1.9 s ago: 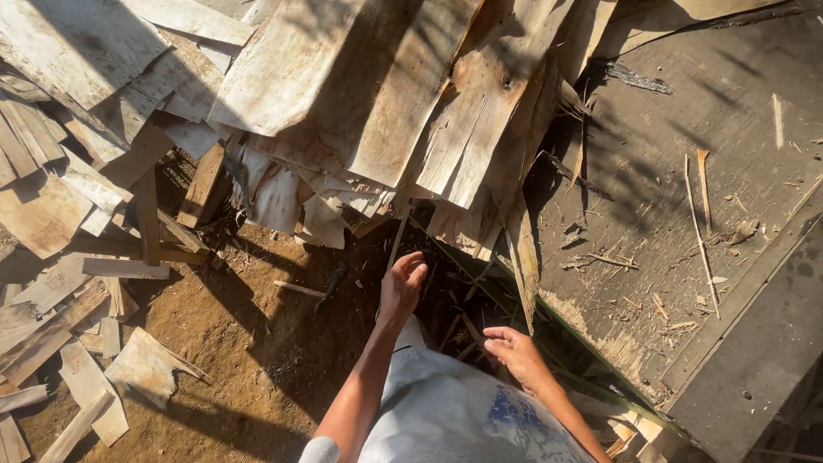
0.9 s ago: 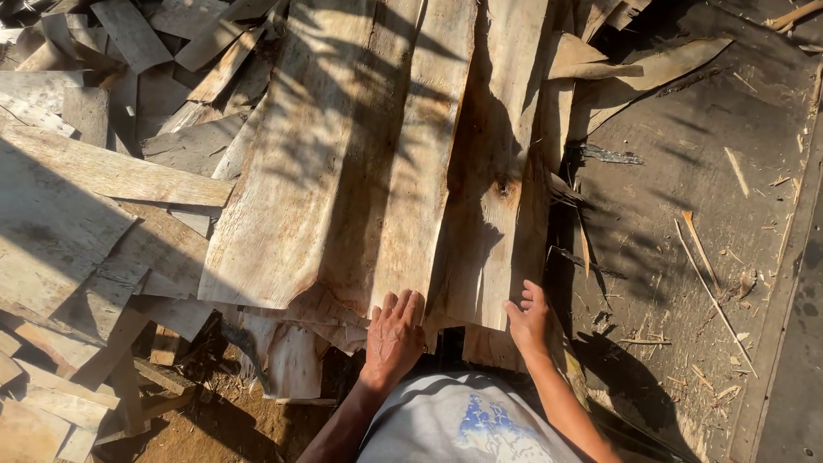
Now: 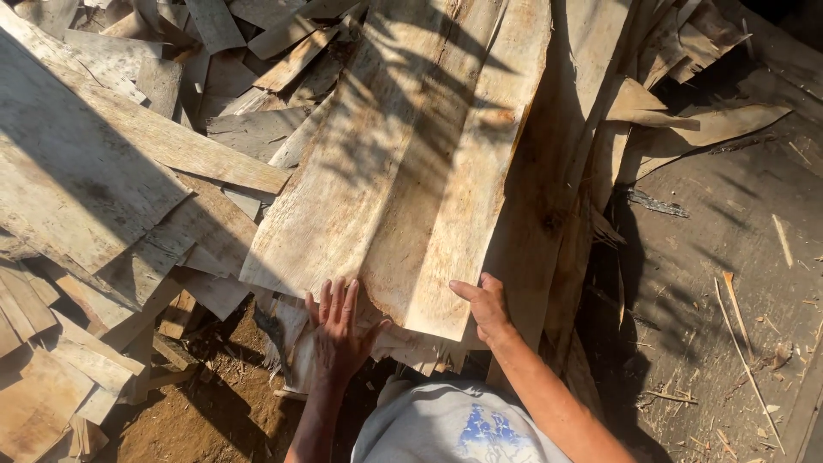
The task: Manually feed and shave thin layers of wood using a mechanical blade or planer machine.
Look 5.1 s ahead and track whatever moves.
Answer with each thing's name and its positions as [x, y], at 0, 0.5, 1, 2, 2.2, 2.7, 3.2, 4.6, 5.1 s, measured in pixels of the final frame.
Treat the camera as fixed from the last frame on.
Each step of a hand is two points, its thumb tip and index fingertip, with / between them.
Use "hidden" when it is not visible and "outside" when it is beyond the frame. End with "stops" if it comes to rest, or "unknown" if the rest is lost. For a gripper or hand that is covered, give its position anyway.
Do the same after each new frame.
wide pale wood veneer sheet: [411, 161] [462, 184] [552, 219] [617, 328] [619, 338] [686, 394] [752, 450] [781, 383] [753, 375]
green cutter lever with blade and handle: hidden hidden hidden outside outside outside outside outside [768, 435]
left hand: [389, 324]/[357, 284] [332, 321]/[336, 293] [401, 372]/[412, 338] [457, 359]/[435, 352] [473, 347]/[460, 343] [554, 425]/[539, 408] [586, 452]/[578, 442] [673, 411]/[667, 402] [680, 408]/[673, 402]
right hand: [453, 285]/[458, 279] [542, 314]/[540, 304] [639, 355]/[630, 346] outside outside outside outside outside outside

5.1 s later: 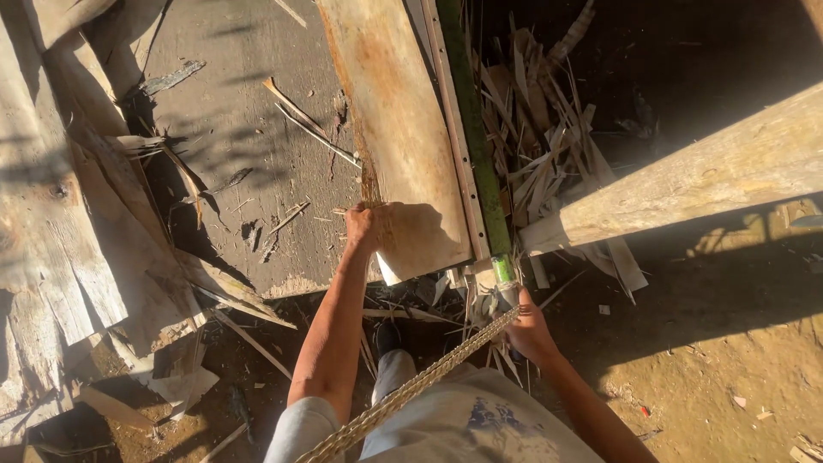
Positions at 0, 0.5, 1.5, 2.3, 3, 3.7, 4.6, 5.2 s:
wide pale wood veneer sheet: [392, 129] [376, 135] [377, 160] [307, 173] [407, 164] [402, 170] [413, 136] [400, 138]
green cutter lever with blade and handle: [469, 141] [495, 141] [497, 171] [486, 114] [481, 116] [483, 110] [476, 124] [463, 137]
left hand: [384, 205]/[383, 204] [370, 204]/[370, 202] [354, 210]/[353, 205] [300, 284]/[295, 268] [437, 290]/[399, 261] [404, 307]/[400, 287] [411, 240]/[404, 225] [397, 232]/[385, 216]
right hand: [494, 318]/[503, 291] [520, 303]/[530, 274] [518, 303]/[529, 291] [542, 311]/[538, 289] [529, 311]/[527, 298] [533, 324]/[537, 291] [515, 306]/[519, 285] [495, 308]/[499, 293]

